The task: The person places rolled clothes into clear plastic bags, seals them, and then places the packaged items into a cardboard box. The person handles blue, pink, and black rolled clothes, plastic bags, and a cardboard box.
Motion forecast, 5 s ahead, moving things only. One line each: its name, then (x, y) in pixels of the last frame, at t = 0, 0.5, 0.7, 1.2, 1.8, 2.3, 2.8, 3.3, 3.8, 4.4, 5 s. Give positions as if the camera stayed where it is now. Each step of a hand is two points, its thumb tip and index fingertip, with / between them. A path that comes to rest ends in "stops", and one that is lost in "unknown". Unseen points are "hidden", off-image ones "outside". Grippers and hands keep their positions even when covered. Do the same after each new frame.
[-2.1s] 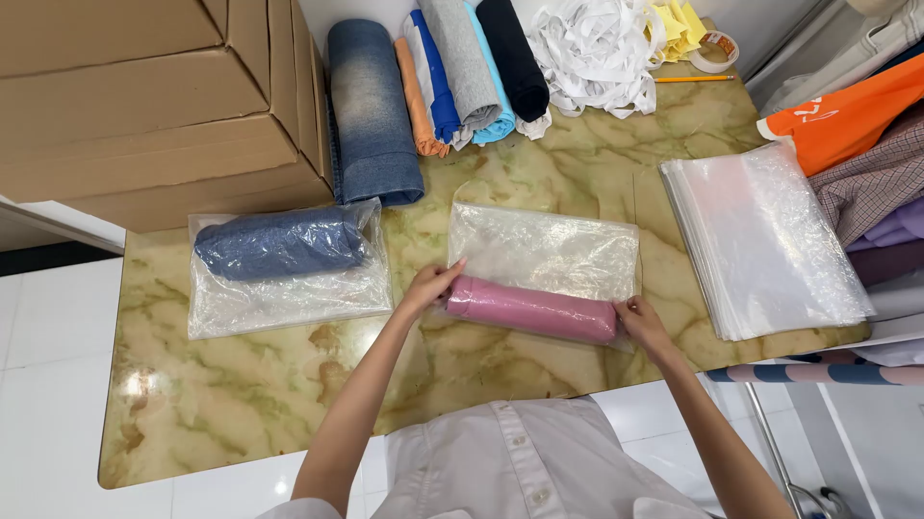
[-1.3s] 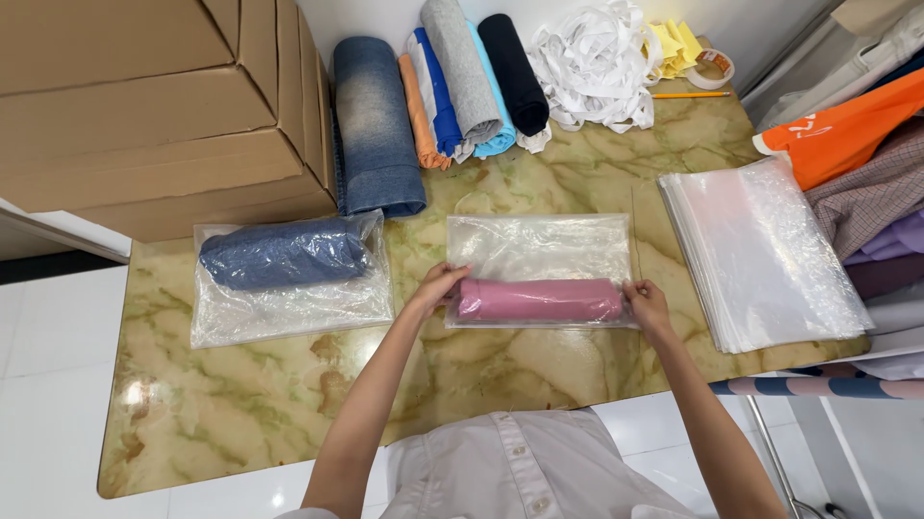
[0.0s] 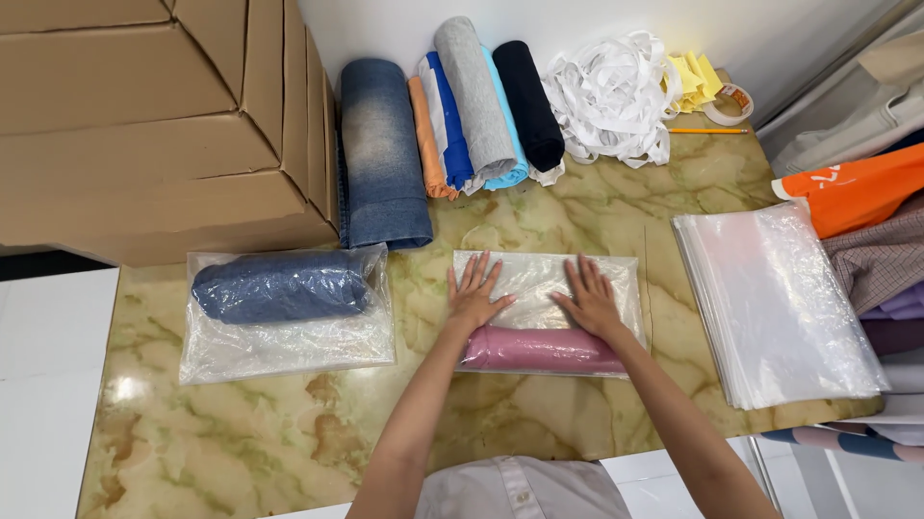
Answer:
pink rolled garment in clear plastic bag: (546, 317) (548, 324) (551, 331) (531, 340) (283, 385) (280, 383) (292, 383) (288, 400) stops
clear plastic zip bag: (780, 304) (780, 304) (780, 304) (780, 304) (780, 304) (780, 304) (780, 304) (780, 304) (778, 303) (781, 302) (644, 333)
left hand: (518, 293)/(500, 262) (465, 292)/(445, 266) (469, 307)/(449, 297) (436, 317)/(437, 311) (177, 371)/(179, 373) (294, 328)/(236, 316) (356, 323)/(294, 313) (494, 326)/(456, 296) (498, 334)/(468, 299) (500, 333)/(471, 294) (489, 288)/(516, 295)
right hand: (549, 291)/(563, 259) (637, 294)/(656, 275) (630, 322)/(650, 314) (617, 308)/(625, 311) (386, 342)/(396, 343) (397, 347)/(404, 344) (493, 302)/(502, 295) (623, 298)/(631, 293) (723, 311)/(722, 308) (725, 317)/(723, 309) (507, 307)/(505, 293)

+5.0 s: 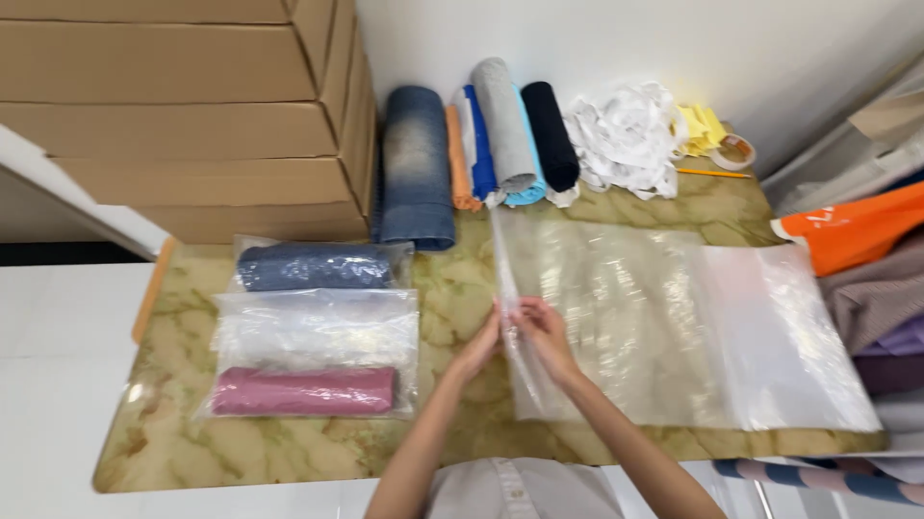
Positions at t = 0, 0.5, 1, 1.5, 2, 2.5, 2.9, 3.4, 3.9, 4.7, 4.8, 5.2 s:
clear plastic zip bag: (635, 324) (542, 312) (445, 332) (419, 325) (409, 332) (418, 335) (424, 340) (430, 340) (432, 346) stops
left hand: (497, 287)/(522, 303) (449, 297)/(482, 303) (404, 266)/(378, 251) (491, 310)/(481, 303) (491, 303)/(492, 314) (487, 284)/(482, 286) (547, 328)/(551, 310) (484, 266)/(489, 268) (498, 274)/(493, 284) (391, 227)/(397, 238) stops
right hand: (513, 310)/(512, 299) (610, 299)/(618, 306) (559, 310)/(563, 318) (539, 323)/(546, 319) (511, 352)/(525, 338) (521, 377)/(553, 395) (517, 298)/(513, 271) (511, 301)/(505, 282) (495, 296)/(498, 292) (539, 349)/(553, 359) (558, 359)/(572, 369) (569, 385)/(573, 393)

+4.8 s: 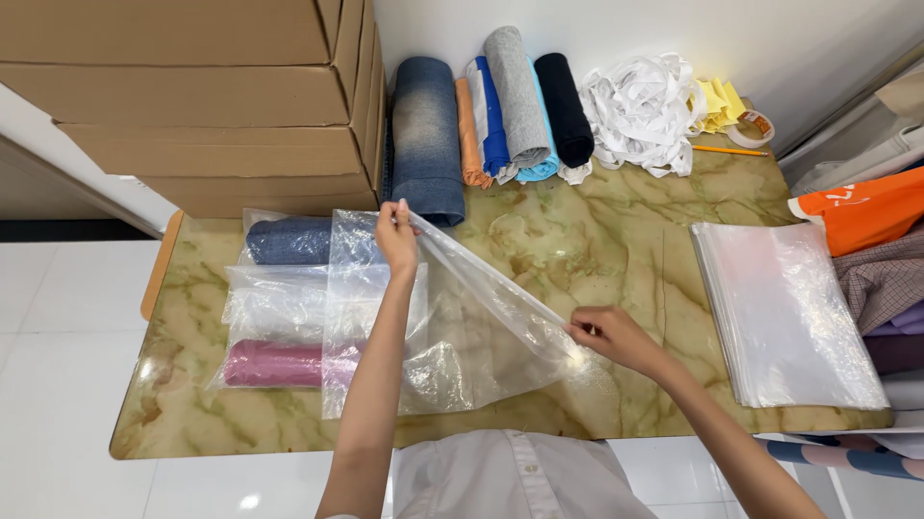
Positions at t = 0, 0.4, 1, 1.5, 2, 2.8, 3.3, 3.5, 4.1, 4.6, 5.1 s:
clear plastic zip bag: (445, 321) (445, 321) (447, 305) (444, 311) (444, 310) (425, 314) (423, 303) (425, 298) (430, 303) (435, 311) (440, 314)
black rolled garment: (564, 110) (564, 110) (564, 110) (564, 110) (564, 110) (564, 110) (565, 115) (566, 114) (596, 205) (633, 270) (621, 276)
left hand: (400, 200)/(407, 212) (407, 197)/(413, 209) (488, 227)/(469, 230) (519, 250)/(518, 269) (515, 273)/(513, 278) (473, 251)/(472, 259) (469, 242)/(461, 248) (466, 239)/(460, 246) (477, 248)/(474, 256) (486, 265)/(483, 273) (484, 266)/(479, 275)
right hand: (570, 330)/(584, 339) (582, 354)/(585, 362) (530, 273)/(530, 276) (519, 275)/(529, 290) (518, 280)/(528, 295) (546, 147)/(565, 145) (558, 145)/(594, 129) (554, 143)/(591, 129) (599, 235)/(622, 229) (612, 292)/(651, 314) (635, 306)/(632, 268)

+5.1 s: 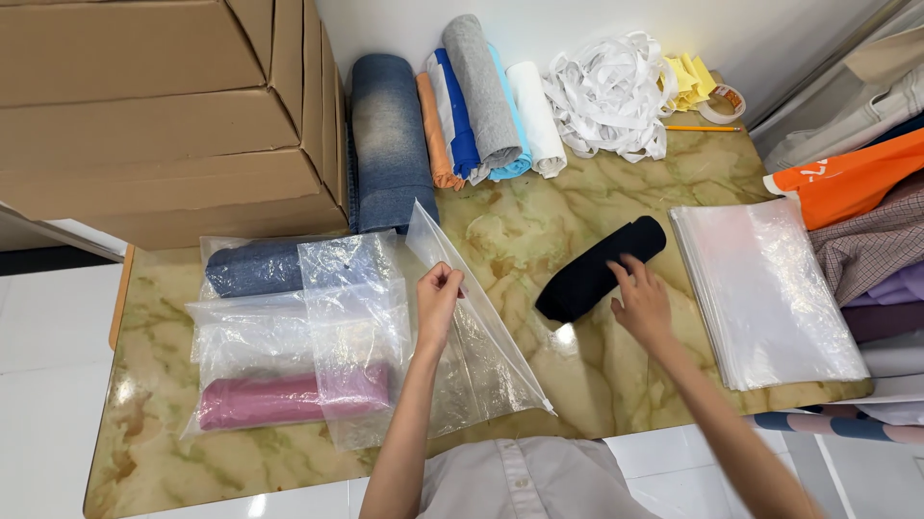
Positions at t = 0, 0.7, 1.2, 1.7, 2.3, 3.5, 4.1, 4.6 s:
clear plastic zip bag: (420, 333) (421, 326) (431, 324) (435, 324) (454, 326) (462, 328) (462, 327) (444, 320)
black rolled garment: (601, 270) (597, 293) (596, 308) (596, 316) (616, 318) (604, 325) (625, 337) (542, 296)
left hand: (461, 278)/(457, 289) (468, 274)/(465, 284) (503, 275)/(501, 288) (507, 280)/(499, 292) (549, 289)/(540, 293) (562, 287)/(564, 294) (570, 285)/(560, 300) (555, 314)/(541, 293)
right hand: (617, 299)/(611, 262) (568, 271)/(597, 256) (568, 314)/(605, 292) (570, 321)/(591, 301) (650, 282)/(586, 288) (574, 318)/(597, 294) (573, 345)/(581, 308) (522, 279)/(525, 279)

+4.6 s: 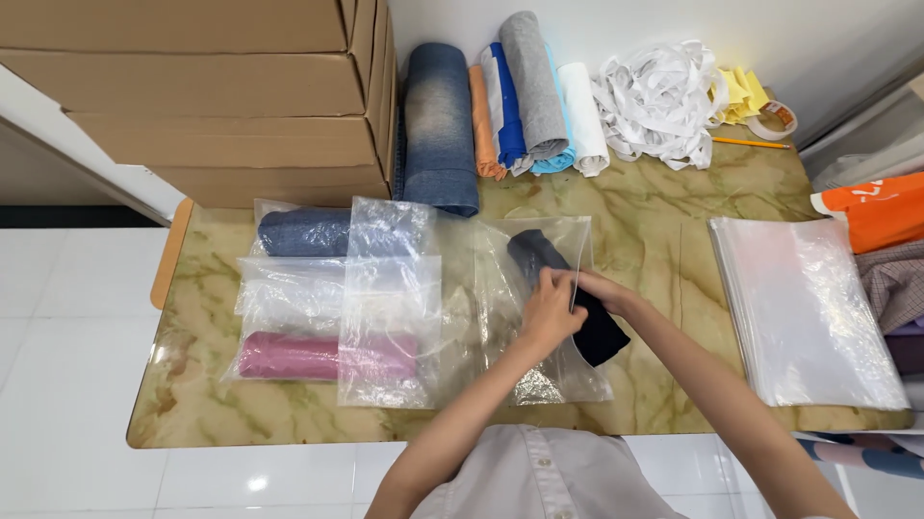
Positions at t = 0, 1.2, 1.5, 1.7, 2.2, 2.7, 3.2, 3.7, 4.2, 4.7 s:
clear plastic zip bag: (471, 306) (487, 298) (481, 301) (488, 301) (482, 311) (471, 297) (550, 319) (544, 309) (554, 300) (564, 306)
black rolled garment: (567, 296) (507, 290) (497, 294) (501, 292) (501, 300) (487, 287) (559, 307) (536, 290) (524, 275) (540, 273)
left hand: (581, 311)/(568, 290) (589, 285)/(591, 285) (550, 274)/(541, 255) (560, 291)/(555, 269) (573, 319)/(561, 292) (557, 305)/(543, 275) (585, 310)/(591, 287) (589, 315)/(578, 282) (576, 280)/(579, 252) (588, 289)/(591, 258)
right hand: (550, 275)/(552, 278) (540, 267)/(542, 280) (537, 278)/(531, 289) (538, 290)/(528, 299) (582, 304)/(597, 304) (576, 304)/(579, 311) (670, 318)/(674, 334) (659, 325)/(663, 344) (670, 313)/(673, 332) (696, 313)/(690, 323)

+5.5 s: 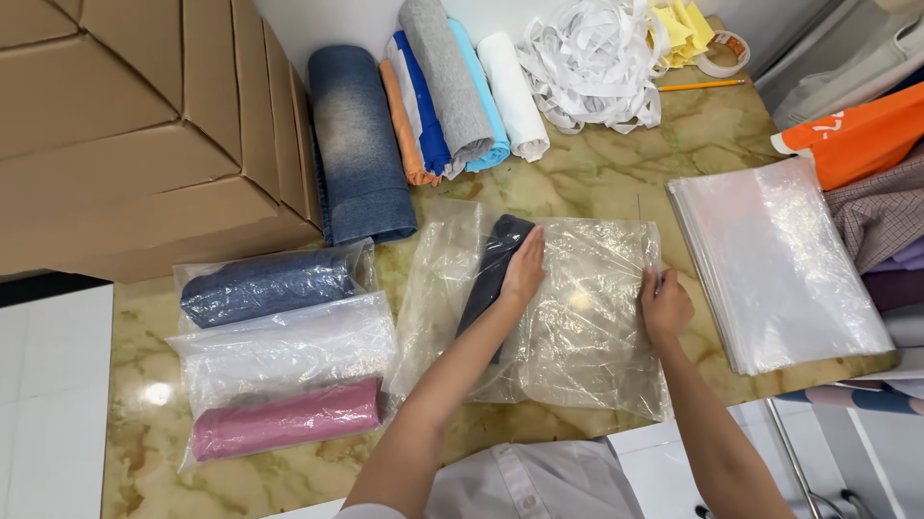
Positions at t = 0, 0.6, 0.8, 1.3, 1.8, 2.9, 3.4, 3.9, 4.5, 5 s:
clear plastic zip bag: (534, 310) (527, 312) (533, 310) (535, 311) (532, 312) (533, 297) (518, 302) (505, 297) (502, 295) (501, 282)
black rolled garment: (492, 285) (440, 282) (434, 277) (425, 285) (425, 289) (430, 271) stops
left hand: (550, 273)/(543, 244) (524, 264)/(515, 235) (504, 243)/(495, 217) (512, 265)/(492, 235) (487, 287)/(468, 258) (504, 334)/(501, 305) (600, 340)/(601, 401) (559, 324)/(561, 355) (565, 339)/(565, 355) (530, 356)/(523, 375)
right hand: (649, 269)/(661, 282) (646, 268)/(655, 280) (646, 266)/(655, 278) (648, 264)/(653, 278) (650, 266)/(657, 278) (660, 342)/(662, 345) (626, 329)/(618, 335) (569, 329)/(564, 351) (571, 322)/(563, 341) (641, 210)/(636, 219)

